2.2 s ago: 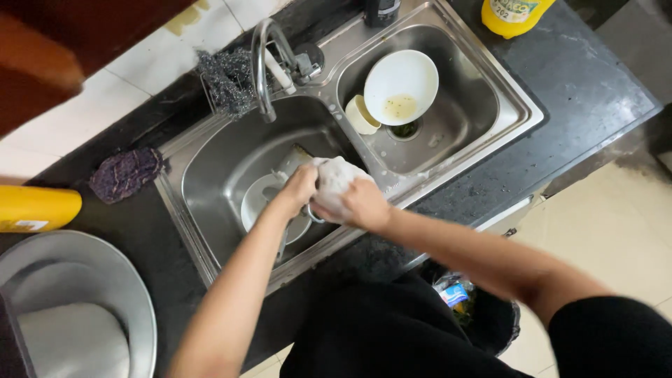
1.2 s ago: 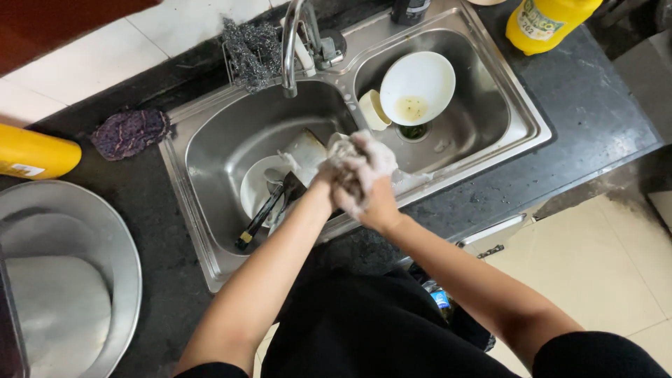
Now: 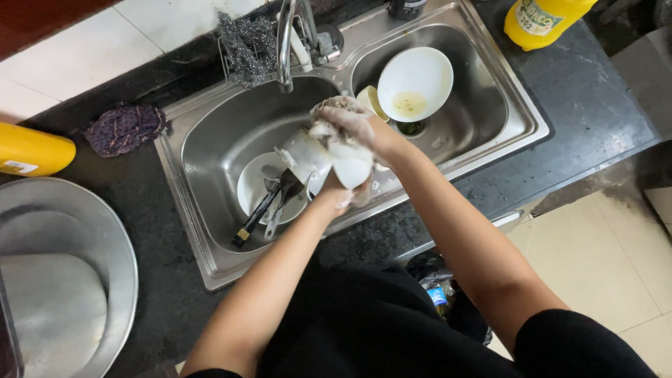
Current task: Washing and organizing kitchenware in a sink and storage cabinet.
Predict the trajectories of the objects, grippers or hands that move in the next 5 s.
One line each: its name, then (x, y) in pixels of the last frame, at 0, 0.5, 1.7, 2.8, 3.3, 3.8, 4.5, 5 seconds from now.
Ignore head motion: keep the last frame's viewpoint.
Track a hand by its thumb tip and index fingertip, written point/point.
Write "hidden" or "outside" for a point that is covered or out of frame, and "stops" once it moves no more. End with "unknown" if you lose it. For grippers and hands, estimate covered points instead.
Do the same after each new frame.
small white mug: (352, 168) (321, 146) (342, 180) hidden hidden hidden hidden hidden
small cream bowl: (370, 102) (370, 102) (370, 102) (370, 102) (370, 102) (373, 119) (352, 173) (330, 186)
soapy brown dishcloth: (336, 122) (365, 141) (351, 157) (440, 160) (371, 130) (369, 140) (358, 199) (331, 200)
left hand: (366, 174)/(361, 163) (322, 156)/(314, 148) (330, 165)/(334, 161) (269, 197)/(267, 203) (229, 207)/(228, 201) (243, 216)/(247, 211) (323, 175)/(320, 169) (304, 168)/(313, 156)
right hand: (328, 116)/(329, 107) (386, 129)/(360, 122) (349, 156)/(348, 138) (470, 138)/(433, 136) (371, 124)/(364, 119) (367, 130)/(365, 129) (364, 210)/(353, 186) (303, 240)/(308, 204)

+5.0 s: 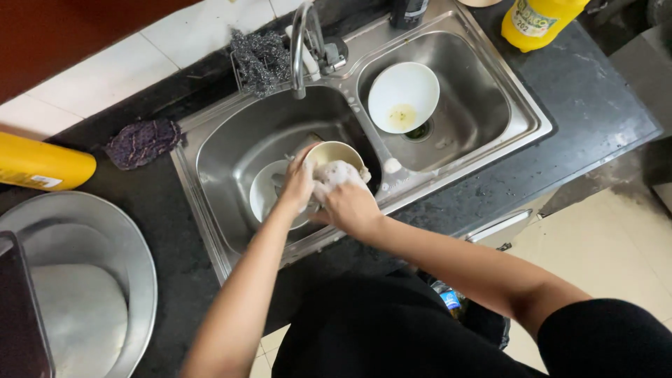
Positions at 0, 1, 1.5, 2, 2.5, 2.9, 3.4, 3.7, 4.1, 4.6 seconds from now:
small cream bowl: (334, 165) (330, 160) (469, 137) (628, 274) (561, 244) (451, 136) (360, 152) (332, 160) (309, 161) (263, 209)
soapy brown dishcloth: (336, 181) (334, 182) (450, 147) (604, 249) (559, 222) (499, 156) (344, 116) (349, 128) (355, 163) (413, 146)
left hand: (310, 155)/(318, 144) (312, 154)/(328, 133) (436, 131)/(454, 109) (594, 224)/(623, 229) (556, 195)/(572, 203) (437, 143)/(434, 136) (359, 146)/(354, 137) (324, 160)/(321, 154) (318, 183)/(313, 178) (267, 221)/(275, 223)
right hand: (312, 220)/(314, 185) (323, 206)/(331, 188) (426, 181)/(438, 151) (568, 283)/(560, 269) (530, 254)/(547, 226) (473, 180)/(478, 163) (367, 107)/(346, 119) (350, 127)/(342, 127) (357, 137)/(345, 135) (407, 126)/(403, 130)

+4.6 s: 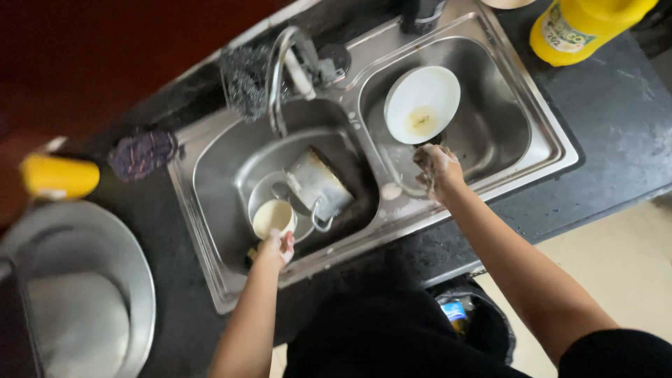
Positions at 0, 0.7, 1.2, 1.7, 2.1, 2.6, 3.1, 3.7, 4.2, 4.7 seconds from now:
small cream bowl: (273, 219) (248, 204) stops
large white bowl: (422, 104) (407, 116) (400, 123) (344, 175) (337, 173) (316, 163) (338, 195) (328, 194) (324, 169) (324, 176)
soapy brown dishcloth: (430, 167) (363, 114) (397, 163) (346, 200) (318, 202) (315, 203) (339, 151) (330, 167) (327, 149) (350, 173)
left hand: (279, 229)/(286, 230) (284, 220)/(286, 213) (340, 193)/(325, 177) (309, 188)/(304, 152) (301, 183)/(287, 158) (285, 186)/(281, 168) (294, 197)/(302, 176) (281, 184)/(286, 165) (274, 172)/(280, 157) (275, 174)/(280, 154)
right hand: (425, 146)/(421, 148) (368, 96)/(384, 95) (389, 140)/(391, 145) (368, 219)/(355, 213) (325, 219)/(321, 204) (319, 221)/(327, 207) (358, 172)/(337, 169) (326, 178)/(328, 167) (314, 197)/(318, 189) (336, 187)/(328, 170)

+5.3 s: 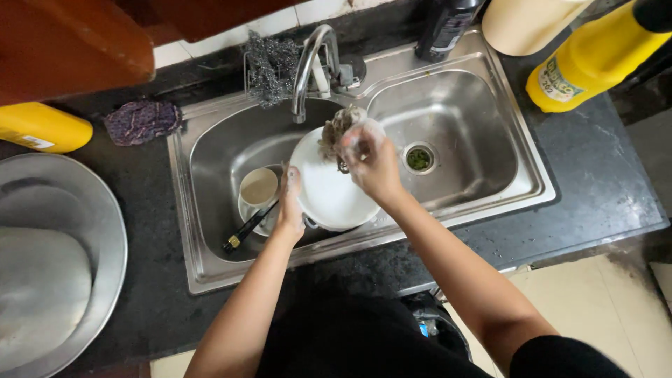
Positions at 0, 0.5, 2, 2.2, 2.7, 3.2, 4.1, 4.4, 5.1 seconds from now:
large white bowl: (335, 181) (344, 173) (340, 158) (339, 162) (342, 162) (348, 181) (369, 231) (346, 225) (315, 221)
soapy brown dishcloth: (342, 134) (340, 175) (345, 188) (331, 193) (335, 203) (359, 133) (322, 176) (351, 170) hidden
left hand: (290, 168)/(298, 162) (303, 166)/(302, 149) (325, 156)/(312, 133) (323, 152)/(317, 129) (321, 168)/(306, 145) (313, 181)/(319, 158) (361, 224)/(363, 216) (350, 215)/(349, 199) (293, 211)/(283, 200)
right hand: (345, 153)/(347, 146) (336, 173)/(345, 149) (360, 219)/(363, 211) (337, 212)/(334, 201) (335, 216)/(350, 213) (374, 151)/(349, 151) (355, 163)/(343, 163) (354, 177)/(341, 178) (351, 180)/(339, 177)

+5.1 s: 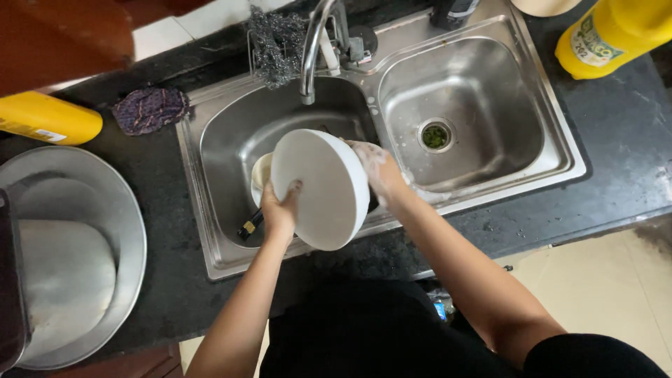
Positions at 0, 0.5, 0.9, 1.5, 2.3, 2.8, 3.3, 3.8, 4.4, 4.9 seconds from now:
large white bowl: (319, 189) (300, 188) (260, 183) (268, 205) (283, 179) stops
soapy brown dishcloth: hidden hidden (400, 168) (445, 170) hidden hidden (446, 152) stops
left hand: (298, 181)/(287, 170) (291, 183)/(281, 175) (262, 212)/(254, 201) (256, 234)/(247, 220) (302, 146)/(303, 145) (314, 113)/(317, 114) (308, 92)/(319, 100) (312, 109)/(301, 117) (317, 116)/(290, 119) (314, 119)/(308, 126)
right hand: (357, 145)/(344, 143) (335, 145)/(321, 159) (413, 143)/(397, 144) (447, 150)/(442, 153) (357, 51)/(354, 64) (348, 72)/(346, 66) (325, 106)/(314, 104) (302, 105)/(295, 109) (316, 104)/(300, 108) (314, 108)/(297, 116)

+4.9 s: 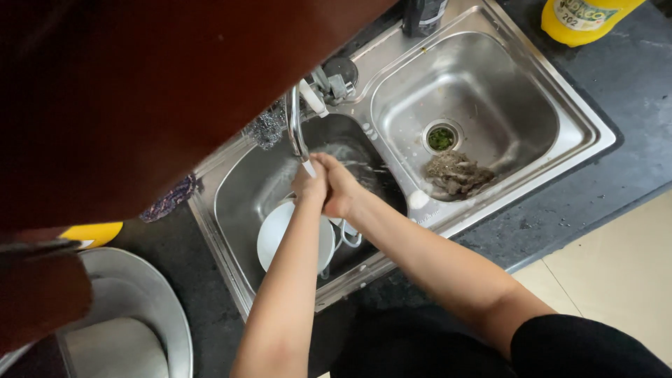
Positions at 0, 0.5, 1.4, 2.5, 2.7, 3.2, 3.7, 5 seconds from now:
left hand: (322, 159)/(319, 164) (351, 169)/(324, 168) (338, 149)/(330, 156) (339, 181)/(332, 159) (308, 168)/(310, 155) (279, 172)/(299, 157) (321, 164)/(333, 155) (302, 170)/(314, 173)
right hand: (315, 154)/(301, 166) (322, 149)/(315, 146) (322, 201)/(311, 185) (318, 152)/(309, 161) (317, 148)/(310, 156) (326, 152)/(318, 152) (368, 156)/(351, 152) (311, 162)/(319, 161)

